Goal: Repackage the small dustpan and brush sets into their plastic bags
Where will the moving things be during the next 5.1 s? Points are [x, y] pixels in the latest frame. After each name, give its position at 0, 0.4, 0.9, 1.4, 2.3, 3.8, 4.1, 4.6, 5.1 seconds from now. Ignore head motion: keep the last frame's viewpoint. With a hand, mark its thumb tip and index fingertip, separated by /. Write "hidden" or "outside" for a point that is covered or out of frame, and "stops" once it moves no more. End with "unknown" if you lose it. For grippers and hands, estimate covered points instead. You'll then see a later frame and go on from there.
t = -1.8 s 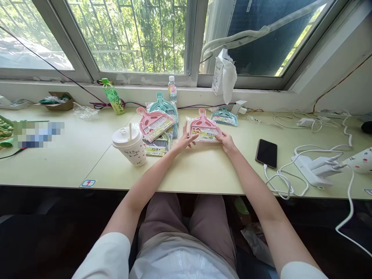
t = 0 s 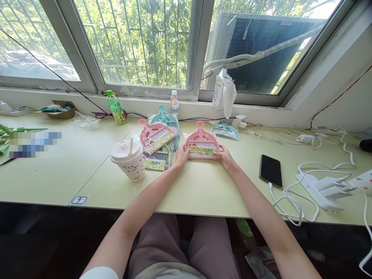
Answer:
pink dustpan and brush set in bag: [202, 143] [199, 144] [193, 139] [194, 135] [195, 129] stops
teal dustpan: [224, 131] [224, 131] [224, 131] [224, 131] [224, 132] [198, 141] [197, 139] [201, 140] [206, 141]
teal hand brush: [224, 130] [224, 130] [224, 130] [224, 130] [224, 131] [198, 140] [196, 139] [200, 139] [205, 140]
colorful paper label card: [224, 134] [224, 134] [224, 134] [224, 134] [223, 134] [202, 148] [202, 145] [209, 146] [216, 146]
clear plastic bag: [224, 131] [224, 131] [224, 131] [224, 131] [224, 132] [198, 139] [196, 137] [199, 138] [200, 136]
left hand: [189, 150]/[189, 145] [197, 155]/[205, 151] [198, 159]/[201, 149] [198, 159]/[200, 156] [198, 159]/[202, 155] [193, 142]/[190, 139] [190, 139]/[187, 135] [193, 142]/[192, 139] [186, 135]/[190, 139]
right hand: [212, 152]/[215, 146] [212, 153]/[215, 147] [206, 148]/[207, 143] unknown

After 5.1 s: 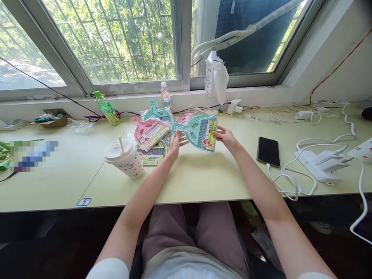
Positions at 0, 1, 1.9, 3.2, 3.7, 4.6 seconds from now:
teal dustpan: [201, 131] [219, 122] [214, 126] [195, 143] [198, 148] [192, 142]
teal hand brush: [199, 130] [217, 122] [213, 125] [194, 142] [196, 146] [221, 131]
colorful paper label card: [210, 135] [228, 126] [222, 130] [231, 140] stops
clear plastic bag: [193, 127] [183, 123] [147, 124] [147, 128] stops
left hand: [179, 128]/[185, 132] [172, 125]/[174, 129] [153, 128]/[158, 125] [183, 134]/[185, 139] [192, 138]/[194, 141] [181, 134]/[185, 140]
right hand: [211, 132]/[212, 128] [228, 125]/[232, 122] [223, 129]/[226, 127] [232, 132]/[237, 124] [201, 137]/[200, 135] [221, 119]/[217, 129]

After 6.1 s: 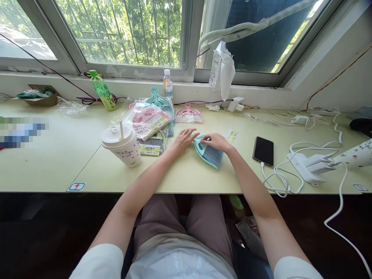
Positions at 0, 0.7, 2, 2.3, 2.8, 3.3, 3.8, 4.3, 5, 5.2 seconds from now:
teal dustpan: [206, 151] [211, 151] [193, 133] [190, 132] stops
teal hand brush: [208, 150] [212, 149] [193, 132] [190, 131] [191, 130] [190, 131] [190, 130] stops
colorful paper label card: [232, 136] [232, 136] [225, 135] [209, 127] [198, 138] [203, 138] [210, 125] [200, 130] stops
left hand: [189, 140]/[199, 135] [191, 143]/[198, 143] [189, 135]/[186, 127] stops
right hand: [200, 141]/[201, 143] [201, 145]/[202, 143] [230, 128]/[227, 131] [217, 120]/[211, 120] [196, 132]/[197, 124] [203, 132]/[207, 129] [207, 127]/[209, 119] [202, 132]/[199, 126] [200, 134]/[196, 132] [200, 134]/[200, 128]

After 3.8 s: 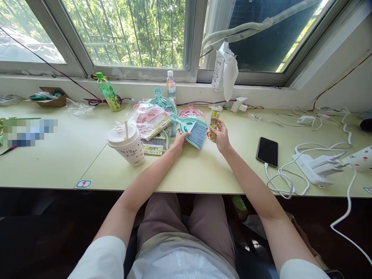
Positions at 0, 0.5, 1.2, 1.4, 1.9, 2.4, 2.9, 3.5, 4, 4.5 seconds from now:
teal dustpan: [194, 131] [194, 131] [194, 129] [193, 129] [195, 127] [198, 127] [203, 127] [205, 127] [218, 121] [216, 123]
teal hand brush: [193, 130] [193, 129] [193, 129] [192, 127] [194, 125] [197, 125] [202, 126] [204, 126] [216, 120] [215, 121]
colorful paper label card: [213, 126] [202, 130] [202, 132] [202, 131] [201, 129] [205, 129] [208, 129] [210, 129] [223, 124] [222, 125]
clear plastic bag: [149, 117] [149, 117] [149, 117] [149, 117] [149, 117] [149, 117] [151, 116] [157, 114] [175, 112] [170, 113]
left hand: [191, 133]/[186, 127] [195, 134]/[187, 126] [195, 136]/[189, 127] [194, 136]/[188, 125] [195, 135]/[189, 123] [194, 128]/[191, 124] [165, 124]/[165, 115] [164, 121]/[166, 110] [182, 127]/[188, 131] [176, 126]/[173, 117]
right hand: [210, 127]/[212, 119] [205, 132]/[202, 126] [203, 134]/[199, 132] [203, 134]/[203, 128] [204, 129]/[202, 130] [204, 131]/[204, 130] [209, 131]/[209, 129] [210, 131]/[212, 130] [221, 127]/[223, 125] [221, 129]/[222, 126]

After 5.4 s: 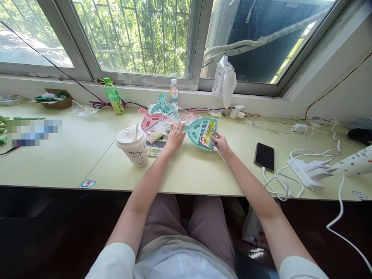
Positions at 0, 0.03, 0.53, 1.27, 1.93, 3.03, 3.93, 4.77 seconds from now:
teal dustpan: [201, 133] [202, 132] [204, 129] [204, 126] [205, 125] [201, 132] [193, 135] [192, 136]
teal hand brush: [200, 132] [200, 132] [202, 128] [203, 124] [204, 123] [199, 130] [191, 132] [191, 132]
colorful paper label card: [208, 133] [208, 134] [208, 132] [209, 130] [209, 130] [203, 135] [198, 138] [198, 138]
clear plastic bag: [176, 126] [177, 125] [190, 120] [198, 117] [201, 118] [192, 125] [183, 130] [183, 130]
left hand: [184, 133]/[185, 124] [184, 133]/[186, 125] [192, 127]/[192, 115] [199, 133]/[198, 129] [206, 140]/[201, 140] [195, 138]/[196, 140] [192, 137]/[193, 131] [193, 138]/[196, 129]
right hand: [208, 135]/[209, 133] [208, 136]/[209, 133] [208, 133]/[209, 132] [209, 132]/[210, 131] [208, 132]/[212, 132] [202, 136]/[205, 135] [197, 139]/[200, 136] [198, 140]/[200, 136]

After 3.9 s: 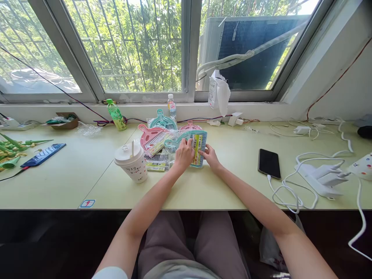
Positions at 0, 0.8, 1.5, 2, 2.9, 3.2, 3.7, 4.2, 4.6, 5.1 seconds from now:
teal dustpan: [192, 146] [191, 147] [200, 139] [199, 139] [205, 136] [207, 135] [203, 136] [203, 136] [204, 136] [193, 138]
teal hand brush: [190, 143] [190, 144] [199, 137] [198, 138] [203, 135] [205, 134] [202, 136] [202, 135] [203, 135] [192, 137]
colorful paper label card: [197, 149] [197, 149] [204, 142] [203, 143] [208, 142] [210, 141] [206, 142] [207, 143] [208, 143] [198, 142]
clear plastic bag: [181, 142] [181, 142] [189, 135] [192, 135] [203, 136] [205, 135] [202, 136] [202, 136] [204, 136] [194, 140]
left hand: [192, 148]/[192, 142] [193, 149]/[195, 140] [175, 135]/[163, 126] [183, 137]/[180, 133] [206, 150]/[205, 146] [203, 147]/[202, 145] [197, 147]/[192, 144] [198, 146]/[193, 144] [199, 145]/[197, 143] [189, 146]/[188, 140]
right hand: [196, 151]/[200, 147] [197, 151]/[199, 147] [206, 143]/[207, 141] [205, 144]/[207, 142] [208, 144]/[211, 143] [209, 143]/[212, 142] [206, 145]/[210, 142] [204, 146]/[210, 142] [204, 146]/[211, 142] [216, 138]/[214, 139]

